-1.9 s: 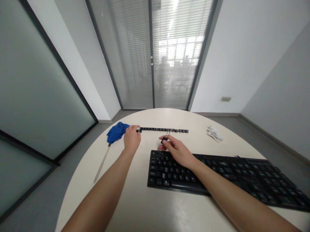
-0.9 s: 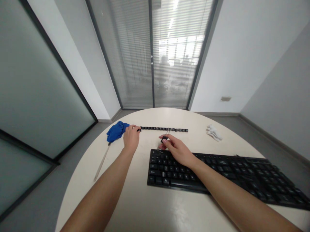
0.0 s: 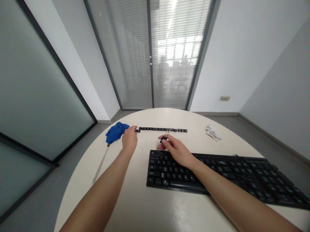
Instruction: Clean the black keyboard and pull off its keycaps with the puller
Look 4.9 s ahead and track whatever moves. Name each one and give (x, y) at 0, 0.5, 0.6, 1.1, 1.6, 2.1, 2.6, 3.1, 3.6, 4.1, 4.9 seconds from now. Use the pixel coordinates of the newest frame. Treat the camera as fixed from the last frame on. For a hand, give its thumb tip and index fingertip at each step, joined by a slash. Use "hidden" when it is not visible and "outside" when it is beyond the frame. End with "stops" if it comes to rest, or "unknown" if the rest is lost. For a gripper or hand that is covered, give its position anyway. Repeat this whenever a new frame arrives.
wire keycap puller with black handle: (164, 139) (163, 143) (163, 146) (167, 147) (168, 144) (167, 143) (167, 140) (167, 141) (169, 138) stops
black keycap: hidden hidden hidden hidden hidden (160, 153) (162, 152) (163, 152) (148, 140) (145, 134) (142, 130)
left hand: (135, 133)/(137, 127) (152, 141)/(155, 142) (155, 148)/(158, 149) (158, 156)/(161, 152) (162, 159)/(163, 156) (162, 158)/(163, 154) (162, 155)/(163, 152) (163, 157)/(165, 153) (148, 143)/(149, 140) (145, 136)/(146, 135) (142, 132)/(142, 129)
right hand: (162, 140)/(159, 140) (160, 146)/(162, 150) (160, 149)/(162, 152) (164, 153)/(164, 154) (164, 148)/(163, 150) (164, 147)/(163, 152) (164, 145)/(160, 144) (164, 145)/(161, 145) (165, 141)/(163, 142) stops

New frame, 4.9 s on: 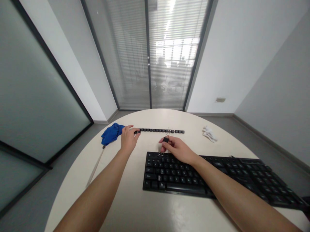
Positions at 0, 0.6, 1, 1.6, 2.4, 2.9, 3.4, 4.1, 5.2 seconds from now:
wire keycap puller with black handle: (166, 140) (167, 139) (167, 143) (167, 147) (170, 143) (172, 138) stops
black keycap: hidden hidden hidden hidden (164, 155) (163, 148) (163, 148) (165, 150) (143, 133)
left hand: (139, 133)/(139, 130) (138, 133)/(139, 129) (158, 152)/(159, 149) (161, 153)/(161, 153) (165, 159)/(165, 155) (163, 151)/(164, 146) (164, 151)/(165, 148) (163, 152)/(166, 151) (144, 135)/(145, 132)
right hand: (161, 142)/(160, 143) (163, 140)/(161, 142) (162, 144)/(162, 148) (163, 153)/(163, 154) (165, 148)/(166, 153) (167, 140)/(165, 147) (166, 140)/(161, 140) (167, 139)/(163, 141) (167, 138)/(164, 140)

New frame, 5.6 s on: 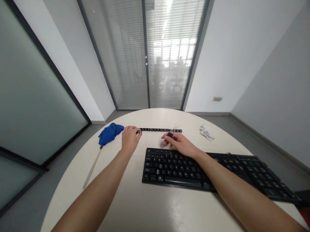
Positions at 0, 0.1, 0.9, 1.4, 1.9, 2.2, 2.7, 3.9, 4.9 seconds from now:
wire keycap puller with black handle: (170, 135) (170, 135) (170, 135) (170, 139) (168, 147) (170, 142) (170, 142) (172, 135) (172, 134)
left hand: (141, 134)/(140, 131) (140, 133)/(140, 130) (140, 133)/(141, 130) (156, 147)/(157, 146) (158, 150)/(159, 150) (163, 155)/(164, 152) (166, 159)/(164, 153) (166, 152)/(163, 148) (165, 149)/(167, 147)
right hand: (165, 137)/(162, 139) (164, 137)/(162, 139) (165, 135)/(162, 140) (164, 140)/(164, 149) (162, 150)/(166, 154) (164, 144)/(168, 152) (163, 144)/(167, 152) (166, 136)/(165, 142) (166, 135)/(163, 138)

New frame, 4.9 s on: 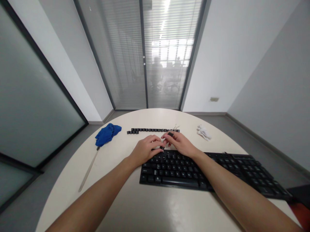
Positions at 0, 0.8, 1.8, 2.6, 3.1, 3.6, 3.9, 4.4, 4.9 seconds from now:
wire keycap puller with black handle: (170, 134) (170, 134) (170, 134) (170, 135) (172, 136) (172, 140) (174, 142) (174, 148) (177, 148)
black keycap: (162, 148) (141, 133) stops
left hand: (163, 150)/(165, 147) (141, 135)/(142, 132) (141, 134)/(142, 131) (141, 133)/(142, 131) (148, 132)/(149, 133) (165, 160)/(164, 154) (163, 158)/(164, 154) stops
right hand: (164, 136)/(161, 139) (164, 135)/(162, 140) (164, 136)/(162, 141) (164, 136)/(162, 142) (166, 136)/(164, 145) (167, 144)/(169, 148) (168, 146)/(169, 149) (168, 154)/(168, 154) (170, 152)/(169, 154)

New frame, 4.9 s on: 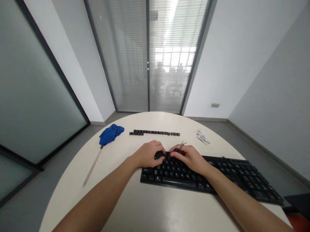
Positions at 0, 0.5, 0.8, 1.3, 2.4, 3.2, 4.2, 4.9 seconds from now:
wire keycap puller with black handle: (177, 150) (177, 146) (179, 144) (180, 143) (180, 143) (180, 143) (180, 147) (181, 149)
black keycap: hidden (169, 155) (169, 154) (172, 155) (146, 133) stops
left hand: (163, 158)/(165, 155) (164, 159)/(165, 155) (169, 159)/(165, 154) (169, 157)/(172, 155) (145, 135)/(147, 133) (145, 135)/(146, 133) (166, 151)/(167, 149) (172, 160)/(173, 158)
right hand: (170, 153)/(169, 156) (171, 149)/(171, 155) (173, 146)/(171, 152) (174, 144)/(170, 146) (175, 143)/(171, 146) (175, 143)/(171, 147) (175, 150)/(174, 157) (176, 152)/(176, 156)

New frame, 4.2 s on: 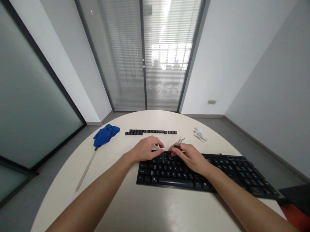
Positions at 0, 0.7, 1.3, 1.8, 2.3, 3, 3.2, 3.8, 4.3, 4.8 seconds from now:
black keycap: hidden hidden (170, 155) (170, 155) (171, 156) (170, 152) (158, 137) (144, 133) stops
left hand: (162, 151)/(163, 148) (168, 160)/(169, 157) (169, 159)/(170, 157) (169, 159)/(170, 155) (170, 158)/(173, 154) (169, 154)/(172, 152) (158, 139)/(160, 136) (145, 135)/(146, 133) stops
right hand: (171, 149)/(171, 156) (172, 151)/(173, 156) (172, 147)/(172, 154) (173, 148)/(169, 151) (173, 146)/(171, 152) (173, 146)/(170, 146) stops

